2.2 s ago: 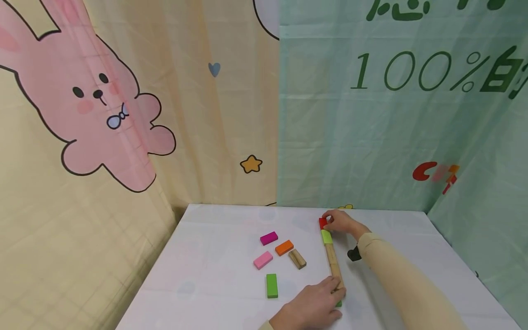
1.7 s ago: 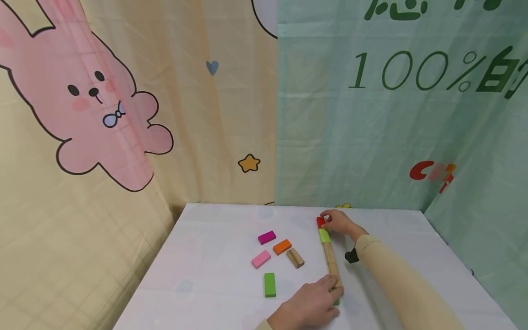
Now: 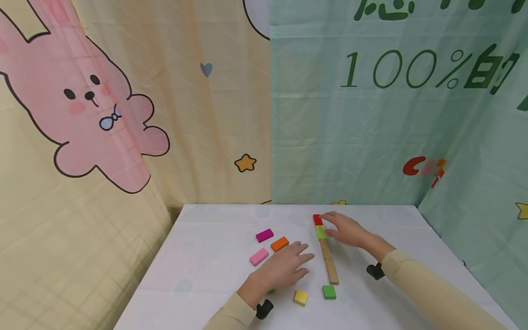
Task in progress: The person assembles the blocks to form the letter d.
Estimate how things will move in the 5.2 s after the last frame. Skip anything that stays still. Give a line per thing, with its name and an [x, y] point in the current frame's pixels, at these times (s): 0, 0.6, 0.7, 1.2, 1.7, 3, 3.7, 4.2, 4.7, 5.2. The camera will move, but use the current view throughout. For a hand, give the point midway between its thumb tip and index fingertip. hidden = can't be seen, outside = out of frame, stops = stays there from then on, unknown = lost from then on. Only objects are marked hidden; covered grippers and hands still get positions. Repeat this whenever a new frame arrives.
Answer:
orange block: [280, 244] [280, 244] [280, 244] [280, 244] [280, 244] [280, 243] [280, 240] [283, 236] [289, 233] [294, 230]
left hand: [310, 267] [289, 251] [287, 250] [282, 245] [282, 245] [278, 246] [277, 242] [280, 237] [285, 234] [292, 232]
right hand: [321, 227] [325, 242] [326, 246] [326, 257] [325, 265] unknown

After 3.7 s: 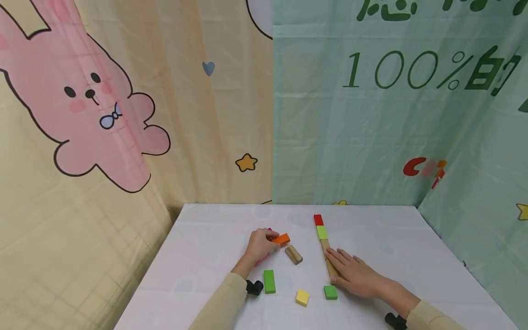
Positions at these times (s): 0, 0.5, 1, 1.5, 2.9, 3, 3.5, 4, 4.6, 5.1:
orange block: [281, 240] [285, 237] [290, 233] [296, 231] [311, 235] stops
left hand: [278, 242] [281, 237] [286, 235] [293, 232] [308, 237] [308, 237] [308, 239] [309, 240] [308, 238] [299, 231]

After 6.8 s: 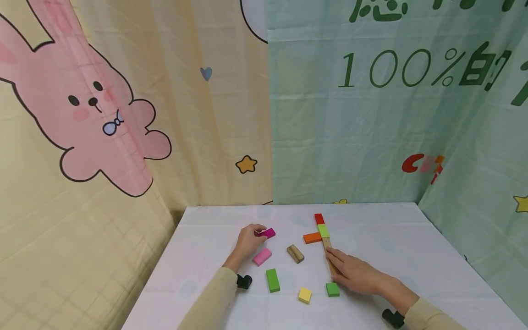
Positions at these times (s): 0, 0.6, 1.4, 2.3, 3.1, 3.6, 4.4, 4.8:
magenta block: [267, 234] [267, 234] [268, 235] [269, 236] [271, 237] [273, 235] [279, 234] [283, 235]
left hand: [265, 235] [263, 234] [265, 236] [264, 235] [265, 236] [268, 235] [275, 235] [278, 235]

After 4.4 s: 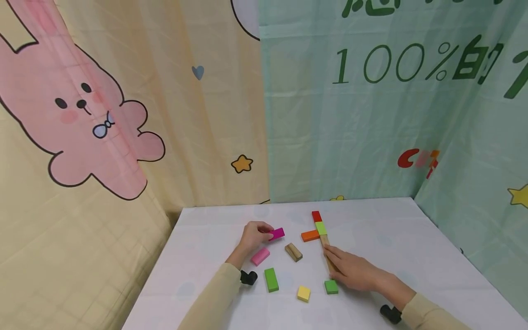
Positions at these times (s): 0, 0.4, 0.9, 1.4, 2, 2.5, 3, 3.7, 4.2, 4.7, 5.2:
magenta block: [276, 234] [280, 234] [286, 235] [291, 236] [293, 238] stops
left hand: [272, 234] [275, 235] [281, 235] [286, 236] [288, 238] [291, 242] [291, 243] [291, 243] [291, 243] [292, 243] [296, 250]

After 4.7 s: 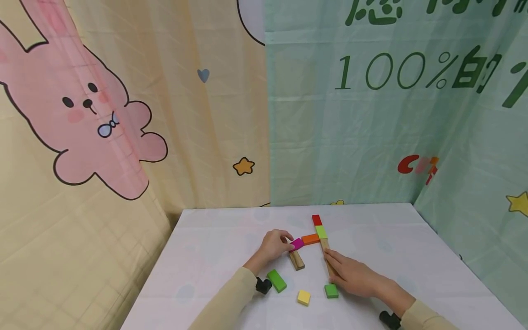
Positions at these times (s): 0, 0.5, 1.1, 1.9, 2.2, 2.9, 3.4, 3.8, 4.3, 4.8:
short plain wooden block: [296, 260] [296, 260] [298, 261] [299, 263] [300, 264] [299, 263] [296, 263] [292, 262] [288, 260] [284, 259]
left hand: [293, 245] [297, 253] [297, 258] [296, 263] [297, 266] [296, 265] [293, 265] [289, 264] [285, 263] [281, 261]

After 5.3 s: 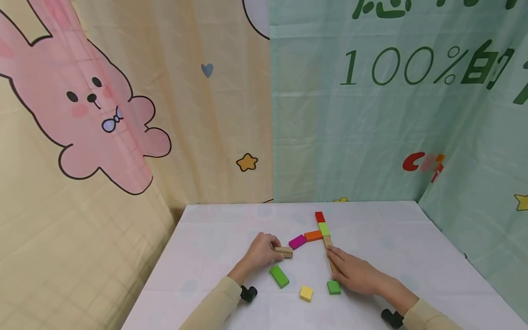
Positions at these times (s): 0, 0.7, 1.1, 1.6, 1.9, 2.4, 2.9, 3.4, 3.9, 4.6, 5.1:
left hand: [281, 256] [280, 254] [281, 254] [282, 255] [282, 255] [283, 256] [283, 255] [283, 249] [277, 239] [268, 235] [263, 240]

